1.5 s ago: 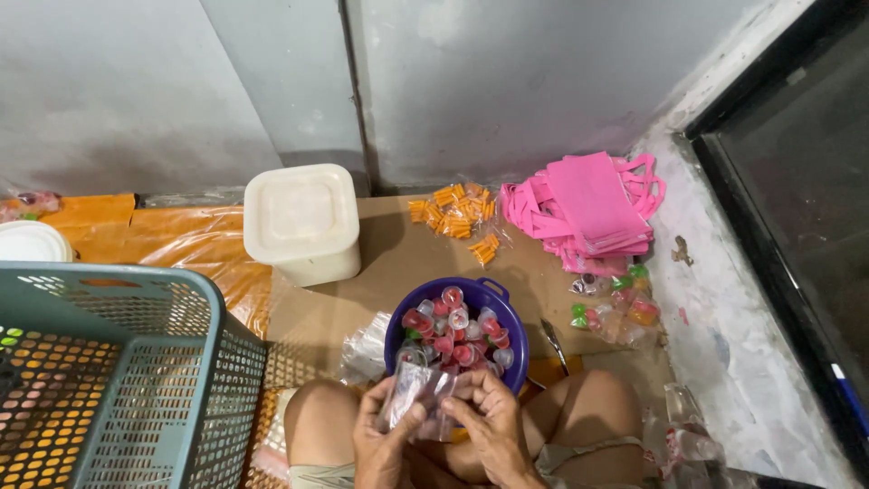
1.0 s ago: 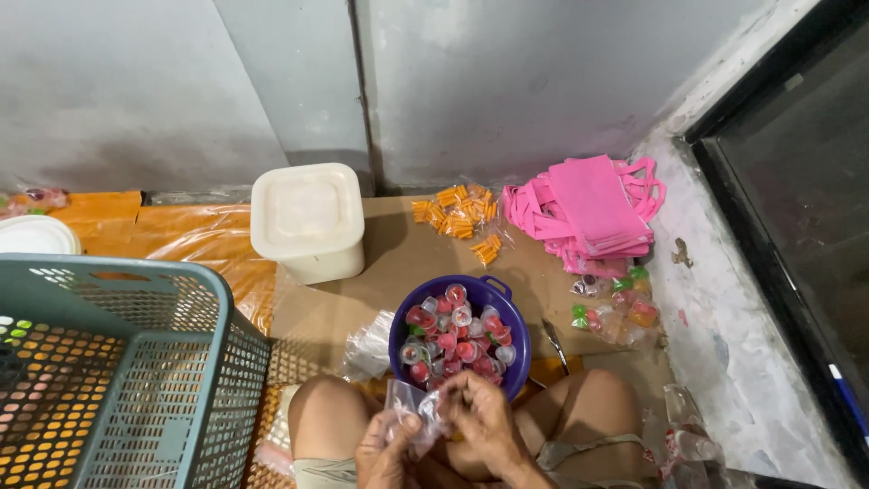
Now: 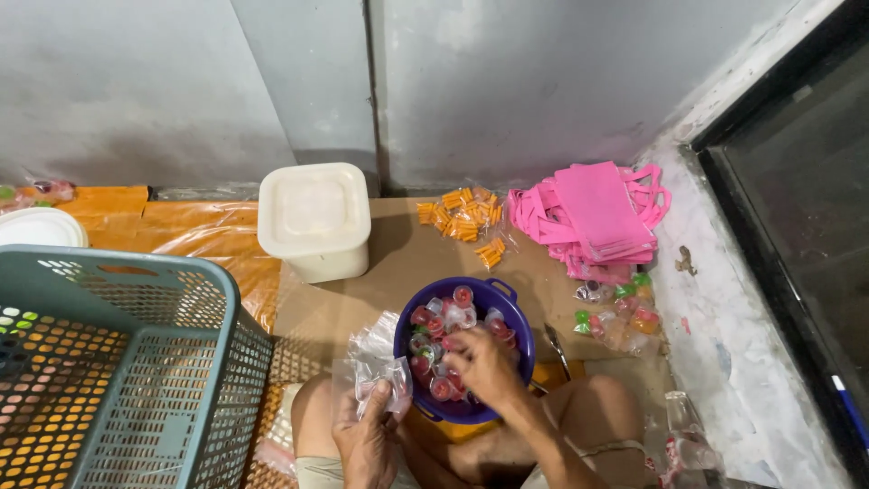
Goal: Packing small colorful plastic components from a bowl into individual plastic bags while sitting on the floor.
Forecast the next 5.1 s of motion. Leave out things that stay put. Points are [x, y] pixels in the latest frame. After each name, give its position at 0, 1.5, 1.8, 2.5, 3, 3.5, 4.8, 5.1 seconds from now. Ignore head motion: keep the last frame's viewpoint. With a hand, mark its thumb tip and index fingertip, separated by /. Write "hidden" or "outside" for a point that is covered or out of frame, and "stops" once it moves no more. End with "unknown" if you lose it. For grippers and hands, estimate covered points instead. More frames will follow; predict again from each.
clear zip bag: [376, 386] [379, 387] [373, 383] [398, 385] [408, 383] [418, 388] [395, 378] [393, 374]
red jelly cup: hidden [399, 376] [393, 374] [419, 373] [420, 366] [406, 377] [380, 374] [374, 369]
red jelly cup: hidden hidden hidden [442, 384] [427, 391] [421, 396] [400, 391] [396, 383]
green jelly cup: hidden [422, 354] [422, 354] [422, 354] [422, 354] [422, 354] hidden [443, 355]
left hand: [382, 381]/[374, 385] [400, 390]/[376, 369] [389, 387]/[354, 377] [417, 389]/[391, 372] [437, 393]/[419, 366] [426, 398]/[408, 367] [398, 381]/[381, 365] [388, 375]/[373, 362]
right hand: [443, 355]/[446, 335] [436, 388]/[427, 377] [455, 395]/[438, 391] [447, 394]/[434, 359] [437, 395]/[436, 384] [441, 396]/[419, 385] [435, 359]/[426, 352] [443, 364]/[444, 354]

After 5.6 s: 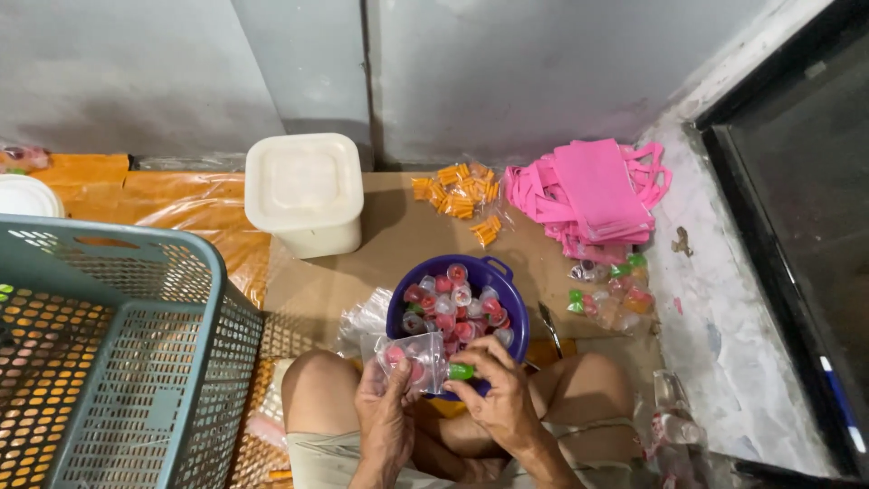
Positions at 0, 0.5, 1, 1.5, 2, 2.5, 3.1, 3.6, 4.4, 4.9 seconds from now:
clear zip bag: [411, 364] [422, 370] [416, 365] [407, 365] [373, 364] [374, 358] [388, 353] [406, 357] [435, 386] [442, 382]
red jelly cup: [395, 356] [407, 360] [402, 358] [393, 353] [348, 362] [351, 357] [361, 353] [381, 352] [428, 418] [430, 407]
red jelly cup: [413, 372] [425, 379] [412, 377] [399, 375] hidden hidden hidden hidden [446, 408] [451, 405]
green jelly cup: [460, 371] [443, 367] [428, 355] [419, 354] [369, 356] [368, 352] [382, 347] [403, 348] [429, 397] [434, 388]
green jelly cup: hidden hidden [412, 311] [412, 311] [412, 311] [422, 326] [437, 347] [423, 353] [445, 388] [451, 379]
left hand: [407, 361]/[397, 351] [420, 372]/[411, 353] [421, 368]/[408, 349] [419, 369]/[404, 349] [384, 367]/[369, 356] [378, 360]/[361, 347] [386, 351]/[375, 341] [408, 356]/[397, 348] [422, 384]/[425, 341] [441, 363]/[441, 362]
right hand: [445, 384]/[452, 360] [453, 372]/[458, 362] [445, 366]/[441, 362] [435, 382]/[423, 380] [431, 345]/[427, 331] [417, 304]/[421, 307] [437, 362]/[441, 362] [443, 362]/[438, 359] [452, 363]/[462, 346] [470, 354]/[477, 348]

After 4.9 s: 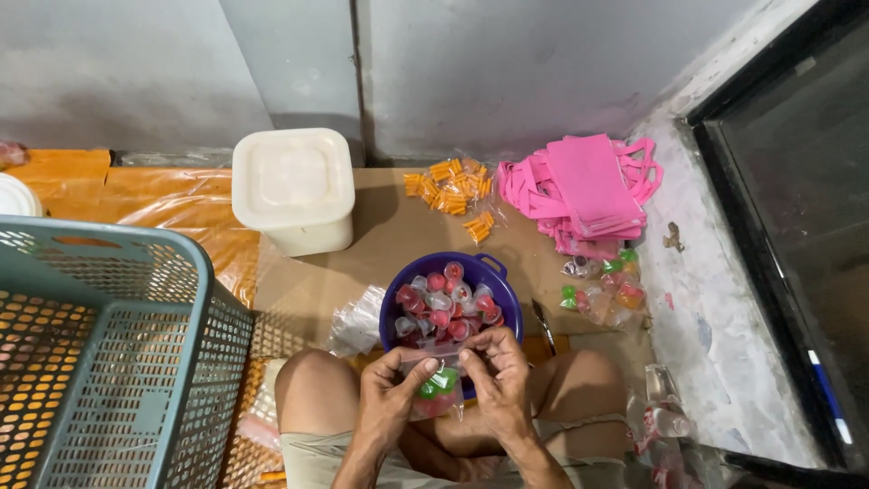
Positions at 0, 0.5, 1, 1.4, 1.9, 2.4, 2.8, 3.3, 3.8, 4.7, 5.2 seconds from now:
clear zip bag: [436, 382] [441, 384] [443, 380] [446, 386] [453, 394] [485, 392] [478, 399] [623, 291] hidden hidden hidden
red jelly cup: [424, 407] [432, 411] hidden hidden hidden [475, 418] [471, 426] hidden hidden hidden hidden
red jelly cup: [445, 406] [449, 403] hidden hidden hidden hidden [492, 423] hidden hidden hidden hidden
green jelly cup: [428, 388] [433, 391] [437, 389] [442, 395] [447, 401] [480, 403] [469, 409] hidden hidden hidden hidden
green jelly cup: [445, 379] [450, 380] [451, 386] [461, 393] [470, 399] [500, 396] [495, 401] hidden hidden hidden hidden
left hand: [435, 363]/[435, 361] [439, 364]/[440, 363] [442, 366]/[437, 351] [438, 370]/[424, 345] [425, 372]/[416, 366] [463, 371]/[461, 365] [462, 373]/[449, 367] [393, 349]/[384, 339] [331, 311]/[328, 306] [345, 303]/[344, 298] [338, 304]/[333, 306]
right hand: [464, 353]/[471, 347] [458, 356]/[466, 343] [452, 363]/[468, 350] [465, 370]/[483, 362] [478, 371]/[494, 370] [502, 382]/[494, 373] [499, 380]/[494, 391] [634, 305]/[623, 294] [541, 318]/[543, 302] [555, 396]/[563, 382] [544, 394]/[552, 383]

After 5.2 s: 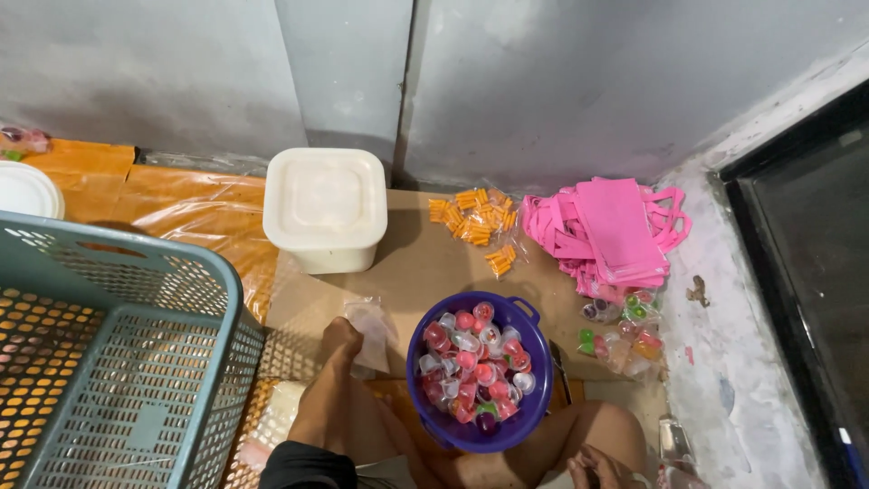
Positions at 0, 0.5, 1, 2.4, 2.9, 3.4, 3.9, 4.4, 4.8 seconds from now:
clear zip bag: [367, 331] [374, 343] [441, 479] [419, 415] [419, 417] [414, 419] [416, 415] [435, 407] [444, 420]
purple plastic bowl: [479, 371] [479, 371] [479, 371] [495, 387] [504, 395] stops
purple jelly cup: [486, 422] [486, 422] [486, 422] [486, 422] [486, 422] [486, 422] [481, 420] [474, 417] [466, 428]
left hand: [360, 335]/[352, 335] [343, 345]/[342, 353] [412, 455]/[430, 440] [438, 421]/[430, 418] [441, 421]/[434, 421] [431, 420]/[429, 417] [430, 408]/[427, 411] [454, 410]/[452, 412] [475, 425]/[472, 417]
right hand: [573, 459]/[580, 446] [578, 459]/[589, 443] [460, 464]/[458, 432] [528, 370]/[530, 375] [529, 378]/[515, 353] [509, 401]/[501, 373] [509, 440]/[504, 448] [493, 414]/[494, 423] [485, 410]/[481, 414]

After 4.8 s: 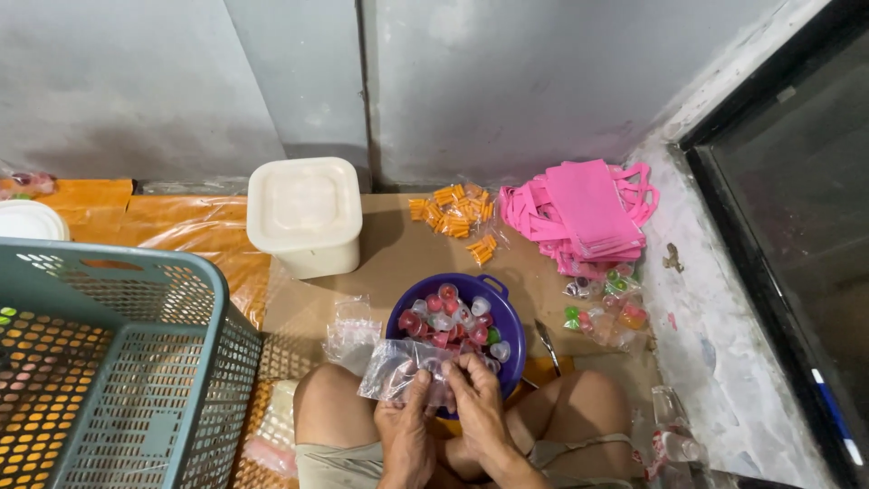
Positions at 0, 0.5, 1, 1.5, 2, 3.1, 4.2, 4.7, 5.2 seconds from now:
purple jelly cup: [434, 387] hidden hidden hidden [405, 367] hidden [392, 377] [385, 386] [379, 386]
purple jelly cup: hidden hidden hidden hidden hidden [462, 356] [427, 387] [421, 393] [414, 393]
left hand: [428, 371]/[428, 367] [427, 371]/[431, 366] [407, 378]/[385, 350] [411, 375]/[393, 349] [420, 376]/[397, 350] [404, 371]/[393, 355] [424, 377]/[396, 350] [420, 377]/[399, 358] [408, 376]/[394, 355]
right hand: [445, 365]/[442, 369] [440, 375]/[435, 368] [433, 385]/[421, 375] [425, 386]/[422, 374] [422, 384]/[415, 374] [476, 356]/[472, 361] [429, 398]/[417, 383] [429, 397]/[421, 376] [420, 398]/[409, 378]

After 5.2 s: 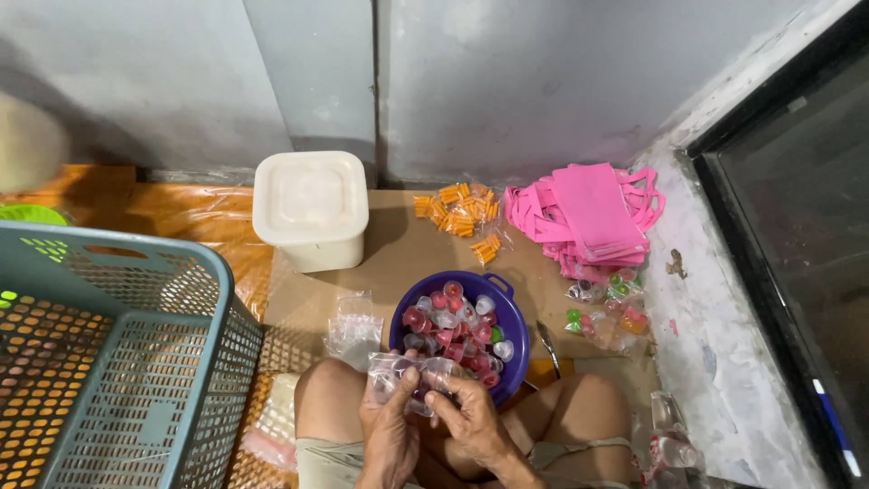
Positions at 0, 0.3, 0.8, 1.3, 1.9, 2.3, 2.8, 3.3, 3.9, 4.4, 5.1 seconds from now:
clear zip bag: [411, 379] [410, 378] [414, 377] [412, 374] [413, 372] [394, 364] [391, 363] [389, 365] [406, 363] stops
purple jelly cup: [384, 382] [391, 370] [391, 366] [387, 361] [386, 364] [364, 368] [361, 369] [357, 368] [379, 363] [378, 365] [382, 370]
purple jelly cup: [420, 390] [418, 386] [411, 387] [404, 382] [390, 382] [381, 382] [368, 381] [368, 379] [389, 376] [391, 379] [392, 383]
clear jelly cup: hidden hidden hidden hidden hidden hidden hidden hidden [459, 350] [434, 365] [419, 364]
left hand: [415, 372]/[400, 351] [409, 369]/[400, 348] [411, 369]/[396, 345] [397, 363]/[395, 340] [409, 368]/[406, 356] [384, 362]/[376, 348] [399, 371]/[374, 352] [398, 365]/[379, 355] [417, 365]/[399, 356] [423, 374]/[397, 353] [422, 374]/[401, 356]
right hand: [425, 395]/[414, 375] [424, 394]/[417, 374] [423, 398]/[416, 372] [419, 389]/[410, 365] [437, 377]/[432, 378] [473, 336]/[470, 330] [446, 327]/[453, 304] [441, 323]/[447, 315] [462, 360]/[461, 344] [449, 370]/[445, 363] [443, 362]/[431, 351]

